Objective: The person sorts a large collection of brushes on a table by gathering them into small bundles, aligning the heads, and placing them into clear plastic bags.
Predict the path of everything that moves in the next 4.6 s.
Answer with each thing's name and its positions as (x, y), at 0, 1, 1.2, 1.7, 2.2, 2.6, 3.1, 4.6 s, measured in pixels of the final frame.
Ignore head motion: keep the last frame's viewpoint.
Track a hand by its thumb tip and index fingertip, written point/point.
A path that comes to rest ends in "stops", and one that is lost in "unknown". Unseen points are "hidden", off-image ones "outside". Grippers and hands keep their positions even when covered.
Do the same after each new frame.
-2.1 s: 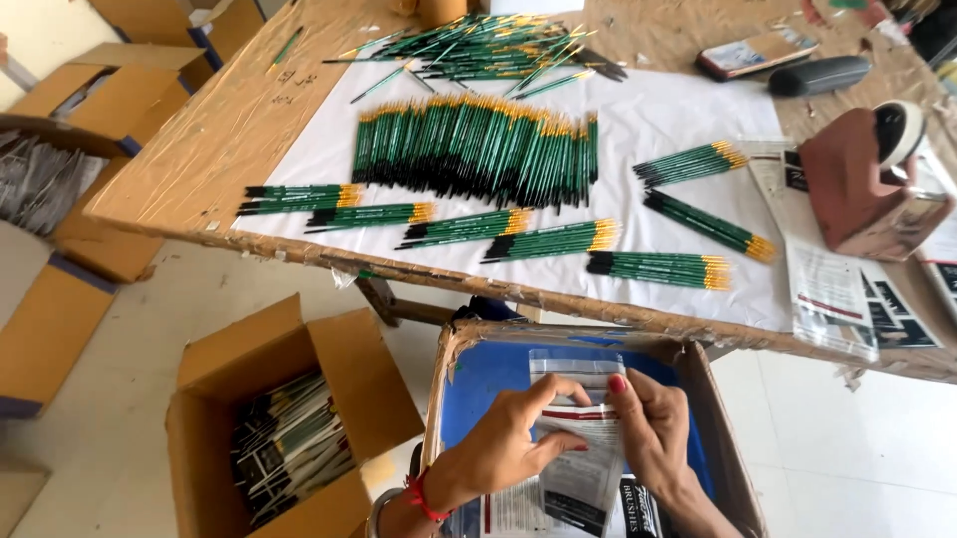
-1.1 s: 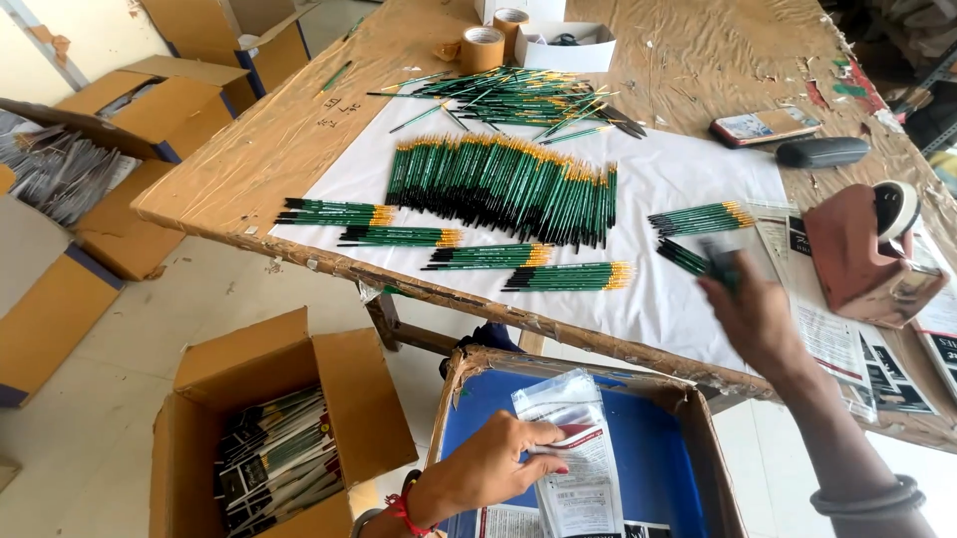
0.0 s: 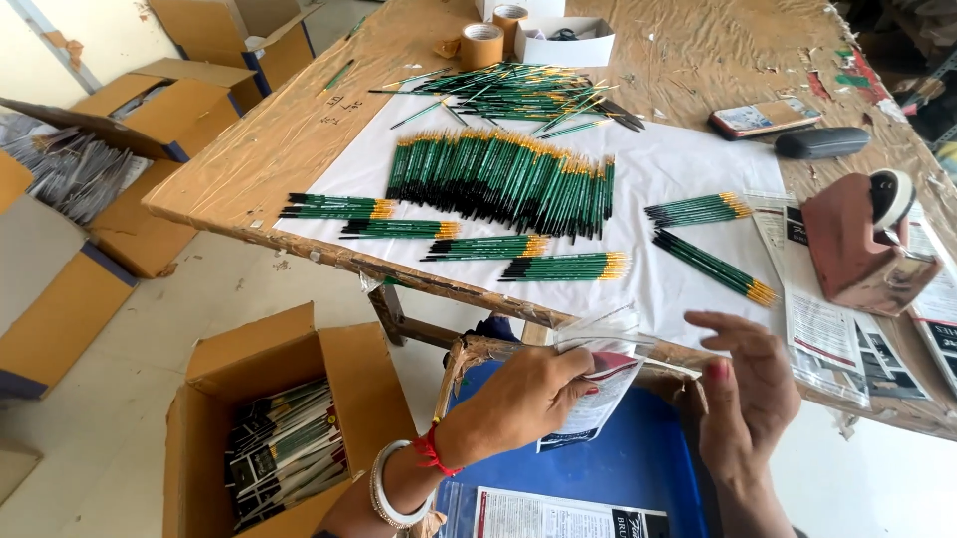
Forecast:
small bundle of green brushes: (712, 267) (712, 267) (712, 267) (672, 255) (683, 245) (812, 284) (659, 369) hidden
clear printed plastic bag: (597, 386) (599, 452) (599, 452) (599, 452) (599, 452) (599, 452) (599, 452) hidden
clear printed plastic bag: hidden (580, 404) (568, 432) (555, 421) (558, 425) (578, 416) (603, 392) hidden
left hand: (595, 386)/(583, 376) (586, 437)/(597, 388) (572, 453)/(574, 422) (552, 450)/(558, 430) (557, 445)/(563, 421) (581, 421)/(589, 381) (607, 410)/(607, 387) (554, 374)/(545, 325)
right hand: (692, 359)/(677, 344) (620, 375)/(607, 394) (607, 371)/(594, 386) (676, 274)/(694, 266) (701, 256)/(708, 254) (803, 257)/(773, 305) (663, 312)/(662, 316) (590, 362)/(576, 363)

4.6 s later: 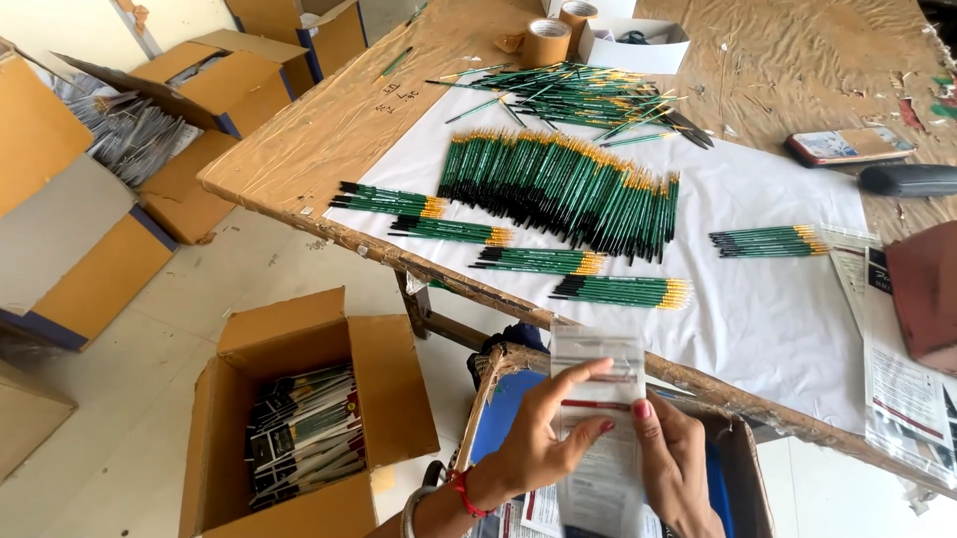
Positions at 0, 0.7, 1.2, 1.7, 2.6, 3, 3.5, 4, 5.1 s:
small bundle of green brushes: (621, 290) (613, 290) (697, 279) (800, 372) hidden hidden hidden hidden hidden
small bundle of green brushes: (767, 241) (767, 241) (767, 241) (767, 241) (767, 241) (767, 241) (767, 241) (767, 241) (944, 276)
clear printed plastic bag: (601, 430) (555, 437) (549, 425) (596, 439) (611, 403) (590, 518) (590, 518) (590, 518) hidden
clear printed plastic bag: hidden hidden hidden hidden hidden (573, 333) (590, 432) (587, 395) (559, 418)
left hand: (605, 416)/(601, 362) (554, 485)/(561, 462) (550, 468)/(554, 448) (598, 439)/(618, 405) (614, 410)/(601, 387) (580, 392)/(601, 355) (607, 480)/(605, 441) (599, 441)/(597, 421) (560, 486)/(567, 466)
right hand: (640, 403)/(622, 400) (618, 311)/(630, 271) (687, 292)/(697, 295) (739, 368)/(706, 405) (629, 447)/(634, 431) (638, 444)/(631, 427) (617, 399)/(622, 429) (612, 370)/(601, 373) (867, 258)/(859, 279)

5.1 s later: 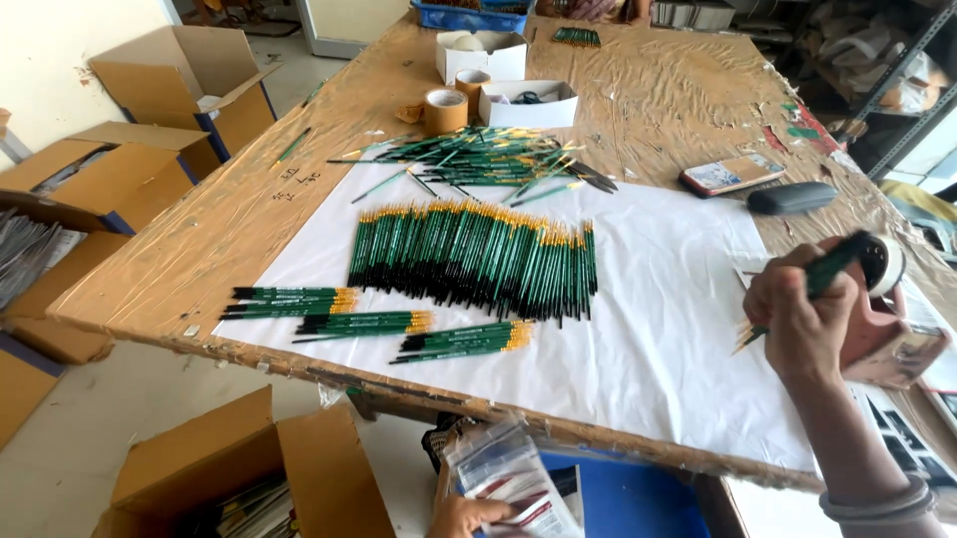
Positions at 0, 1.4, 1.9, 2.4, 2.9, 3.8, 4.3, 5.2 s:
small bundle of green brushes: (464, 341) (464, 341) (464, 341) (464, 341) (464, 341) (744, 353) (626, 466) hidden
clear printed plastic bag: (511, 486) (580, 492) outside stops
clear printed plastic bag: hidden hidden (521, 470) (526, 534) (501, 512) (532, 515) (576, 507) (577, 490)
left hand: outside (584, 530)/(555, 505) (539, 507)/(546, 456) (536, 513)/(533, 479) outside outside outside outside
right hand: (751, 268)/(750, 286) outside/(581, 513) outside/(608, 506) (565, 459)/(550, 435) (484, 398)/(475, 372) (709, 338)/(701, 369) (583, 467)/(594, 508) outside/(579, 506)

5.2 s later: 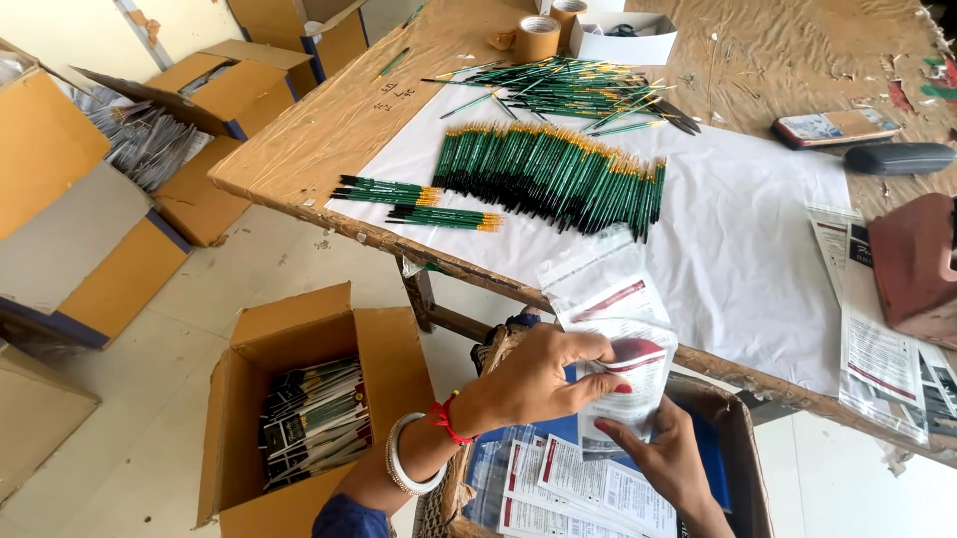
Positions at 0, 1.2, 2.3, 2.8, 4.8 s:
small bundle of green brushes: (444, 218) (444, 218) (794, 295) (677, 347) hidden
clear printed plastic bag: (621, 351) hidden (589, 486) (589, 486) hidden
clear printed plastic bag: hidden (534, 375) (594, 393) (629, 377) hidden
left hand: (624, 391)/(612, 376) (523, 412)/(529, 398) (582, 436)/(590, 421) (618, 399)/(624, 382) unknown
right hand: (603, 429)/(616, 395) (496, 267)/(492, 260) (774, 287)/(755, 336) (656, 313)/(665, 331) (647, 200)/(662, 208)

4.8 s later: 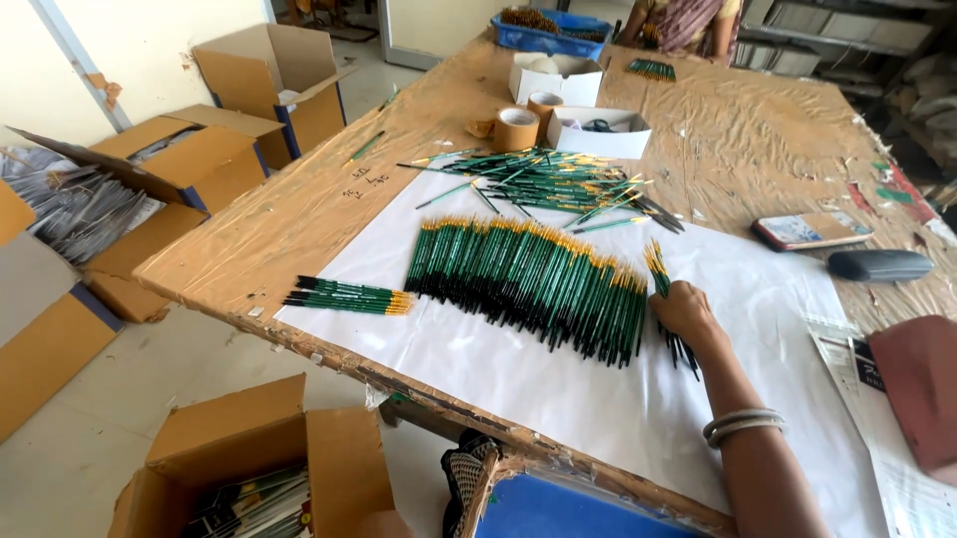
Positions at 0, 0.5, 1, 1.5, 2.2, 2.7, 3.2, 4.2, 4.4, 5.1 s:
large handful of green brushes: (670, 306) (803, 416) (771, 409) (757, 413) (741, 393) (739, 390) stops
right hand: (658, 291)/(672, 300) (737, 407)/(727, 396) (718, 430)/(705, 412) (702, 436)/(694, 412) (691, 425)/(689, 412) (696, 423)/(691, 409) (687, 431)/(685, 417) (685, 433)/(685, 410) (687, 433)/(686, 408) (680, 433)/(677, 417)

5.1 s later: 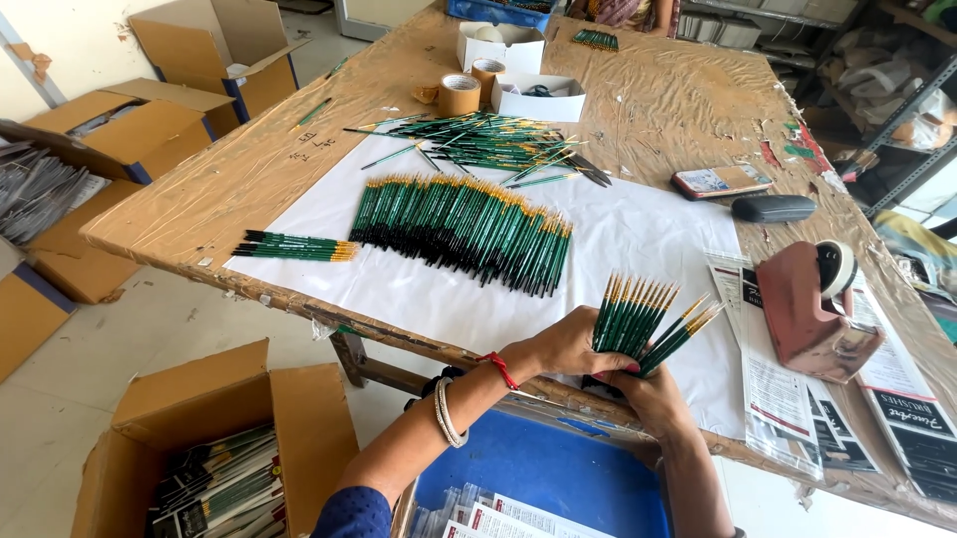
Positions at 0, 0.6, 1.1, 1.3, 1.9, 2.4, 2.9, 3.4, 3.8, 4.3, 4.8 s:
large handful of green brushes: (639, 327) (639, 327) (654, 325) (666, 314) (650, 329) (641, 329) (638, 332) (631, 331) stops
single green paintbrush: hidden (600, 305) (597, 164) (556, 274) hidden hidden hidden hidden hidden hidden hidden
left hand: (634, 371)/(649, 351) (632, 348)/(633, 343) (589, 203)/(601, 199) (538, 247)/(550, 250) (642, 307)/(650, 294) (635, 305)/(642, 292) (630, 307)/(640, 298) (640, 323)/(653, 316) (636, 324)/(652, 316) (645, 321)/(658, 306) (649, 338)/(653, 321)
right hand: (600, 370)/(598, 356) (598, 365)/(596, 352) (607, 357)/(599, 344) (623, 343)/(613, 335) (608, 359)/(603, 343) (600, 363)/(596, 345) (595, 366)/(593, 348) (593, 364)/(589, 345) (590, 365)/(588, 347) (586, 366)/(584, 349) (585, 369)/(581, 353)

